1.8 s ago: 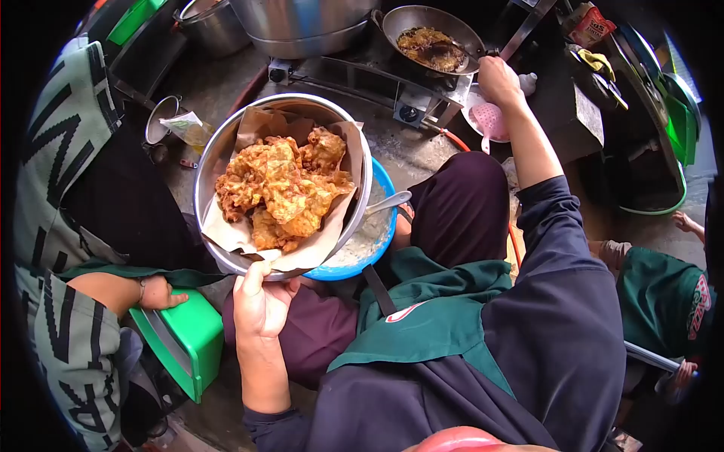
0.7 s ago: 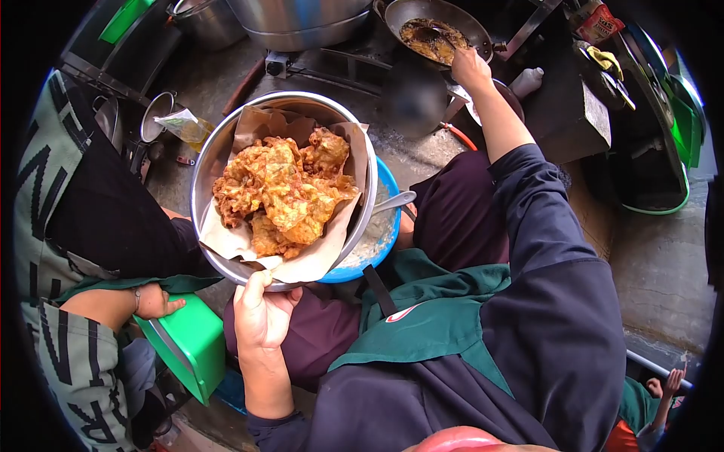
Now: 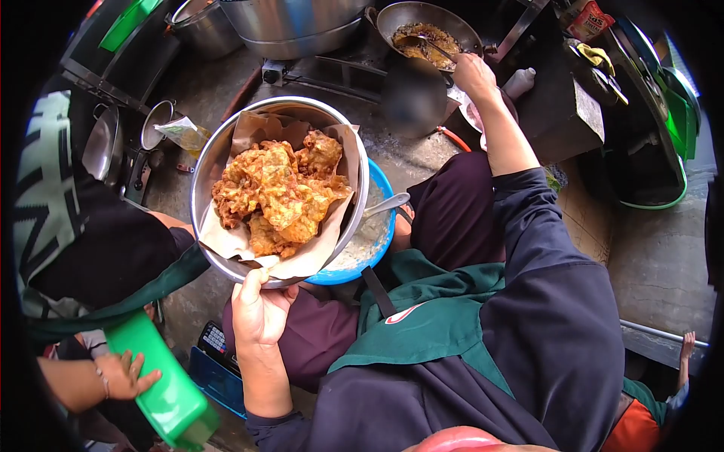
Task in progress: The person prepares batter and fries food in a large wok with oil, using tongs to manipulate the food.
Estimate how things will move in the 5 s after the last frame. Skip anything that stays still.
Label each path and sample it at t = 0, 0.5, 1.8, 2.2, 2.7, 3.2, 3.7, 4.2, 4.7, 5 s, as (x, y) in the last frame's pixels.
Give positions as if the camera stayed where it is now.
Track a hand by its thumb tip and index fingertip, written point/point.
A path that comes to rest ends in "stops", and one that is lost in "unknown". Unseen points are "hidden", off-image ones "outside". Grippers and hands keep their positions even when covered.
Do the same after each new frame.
long metal spatula: (437, 50) (434, 54) (454, 50) (455, 59) (451, 63) (450, 53) (458, 60) (442, 62) (436, 66) (438, 69)
right hand: (460, 66)/(456, 64) (451, 69)/(450, 70) (473, 70)/(467, 58) (481, 78)/(478, 76) (474, 82)/(470, 81) (477, 79)/(470, 66) (477, 83)/(472, 69) (464, 89)/(458, 74) (450, 89)/(452, 72) (341, 89)/(339, 81)

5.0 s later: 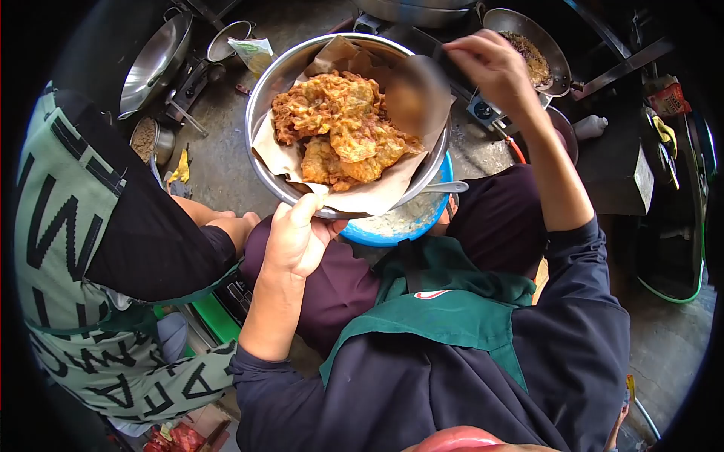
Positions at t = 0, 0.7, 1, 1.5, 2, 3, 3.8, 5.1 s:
paper-lined steel bowl of fritters: (346, 125) (347, 128) (349, 130) (352, 129) (350, 129) (276, 113) (302, 39) hidden
small fritter piece: hidden hidden hidden hidden hidden (370, 23) hidden (393, 213)
golden fritter: (337, 96) (325, 94) (319, 50) (295, 125) (300, 135) hidden hidden hidden
left hand: (314, 194)/(327, 180) (314, 194)/(327, 183) (315, 194)/(328, 182) (318, 195)/(330, 179) (316, 192)/(330, 181) (267, 178)/(273, 155) (282, 84)/(282, 74) (648, 156)/(653, 146)
right hand: (455, 54)/(453, 48) (328, 95)/(335, 76) (343, 47)/(345, 39) (311, 112)/(306, 95) (366, 107)/(361, 99) (388, 29)/(385, 20) (458, 65)/(456, 60) (640, 188)/(631, 187)

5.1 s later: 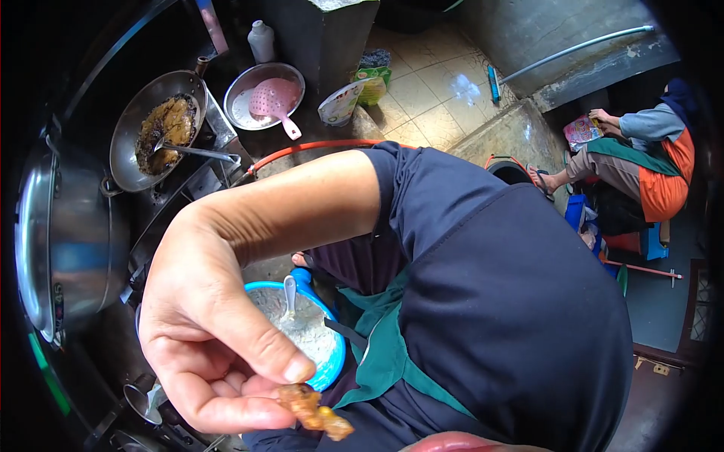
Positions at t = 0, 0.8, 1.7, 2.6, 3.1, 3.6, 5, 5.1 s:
paper-lined steel bowl of fritters: hidden (151, 343) (170, 340) stops
small fritter piece: (313, 411) (398, 432) (444, 434) hidden hidden hidden hidden hidden
left hand: (211, 329)/(197, 403) (349, 406)/(325, 434) (168, 341)/(166, 351) (187, 416)/(180, 376) (204, 433)/(199, 406) (201, 414)/(192, 378) (206, 380)/(206, 361) (208, 380)/(203, 363)
right hand: (292, 395)/(294, 418) (412, 397)/(374, 430) (221, 336)/(218, 327) (210, 380)/(192, 376) (196, 426)/(178, 392) (205, 416)/(188, 390) (244, 381)/(232, 371) (245, 382)/(233, 372)

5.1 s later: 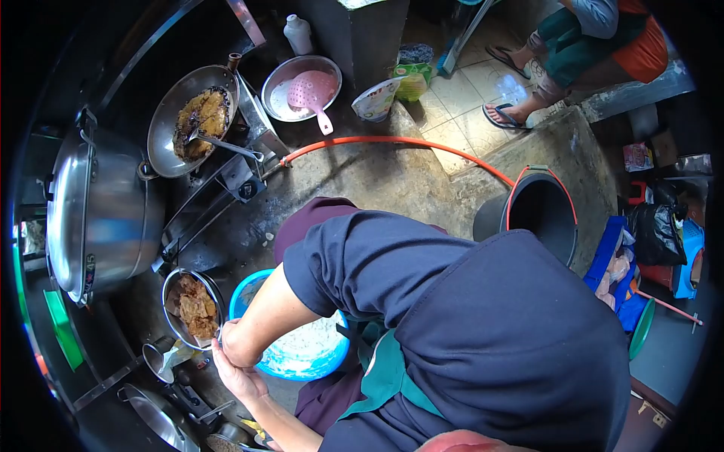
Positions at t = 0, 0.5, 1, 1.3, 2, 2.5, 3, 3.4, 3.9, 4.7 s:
black bucket with red handle: (532, 212) (532, 212) (532, 212) (532, 212) (532, 212) (525, 222) (558, 218) (558, 218) (542, 232) (533, 229)
left hand: (215, 350)/(215, 335) (217, 350)/(215, 337) (214, 351)/(219, 334) (202, 355)/(209, 336) (226, 319)/(219, 308) (237, 321)/(226, 310) (258, 326)/(242, 309) (277, 337)/(250, 312) (274, 327)/(254, 307) (275, 332)/(258, 313)
right hand: (251, 357)/(242, 346) (254, 352)/(248, 344) (252, 352)/(248, 346) (260, 322)/(255, 311) (349, 245)/(332, 196) (564, 167)/(569, 174) (394, 164)/(390, 125) (311, 300)/(281, 280) (488, 209)/(500, 206) (476, 233)/(486, 221)

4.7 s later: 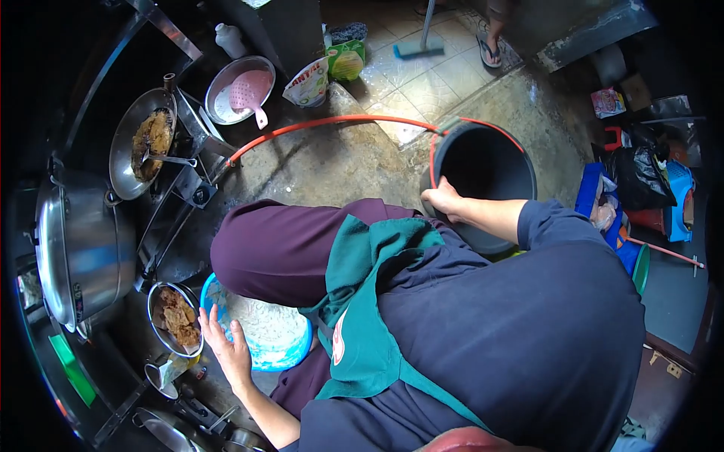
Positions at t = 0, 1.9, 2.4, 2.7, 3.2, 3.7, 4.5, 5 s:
right hand: (424, 196)/(437, 183) (428, 225)/(445, 198) stops

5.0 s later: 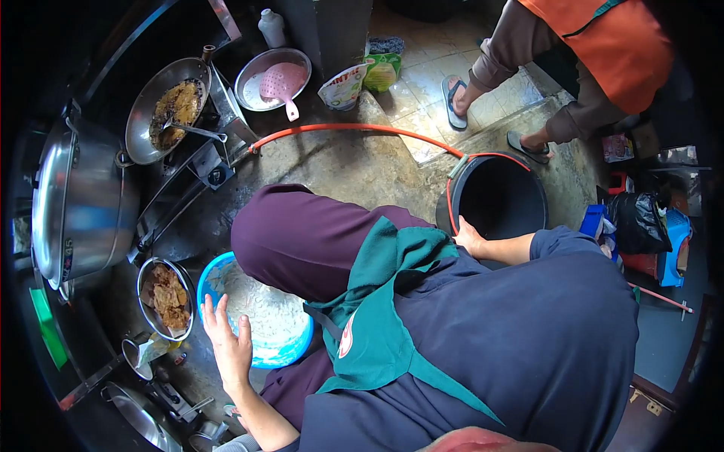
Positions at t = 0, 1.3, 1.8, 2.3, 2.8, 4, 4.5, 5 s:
long metal spatula: (197, 131) (197, 131) (190, 129) (184, 112) (194, 83) (198, 79) (204, 74) (187, 105)
black bucket with red handle: (494, 200) (479, 204) hidden hidden hidden hidden hidden hidden
flat batter fritter: (176, 113) (176, 113) (176, 113) (166, 125) (156, 142) stops
right hand: (440, 240)/(456, 219) (393, 209)/(403, 227) (197, 151)/(200, 127) (200, 125)/(193, 115) (211, 98)/(204, 86) (214, 91)/(206, 83) (216, 71)/(207, 71) (201, 102)/(190, 101)

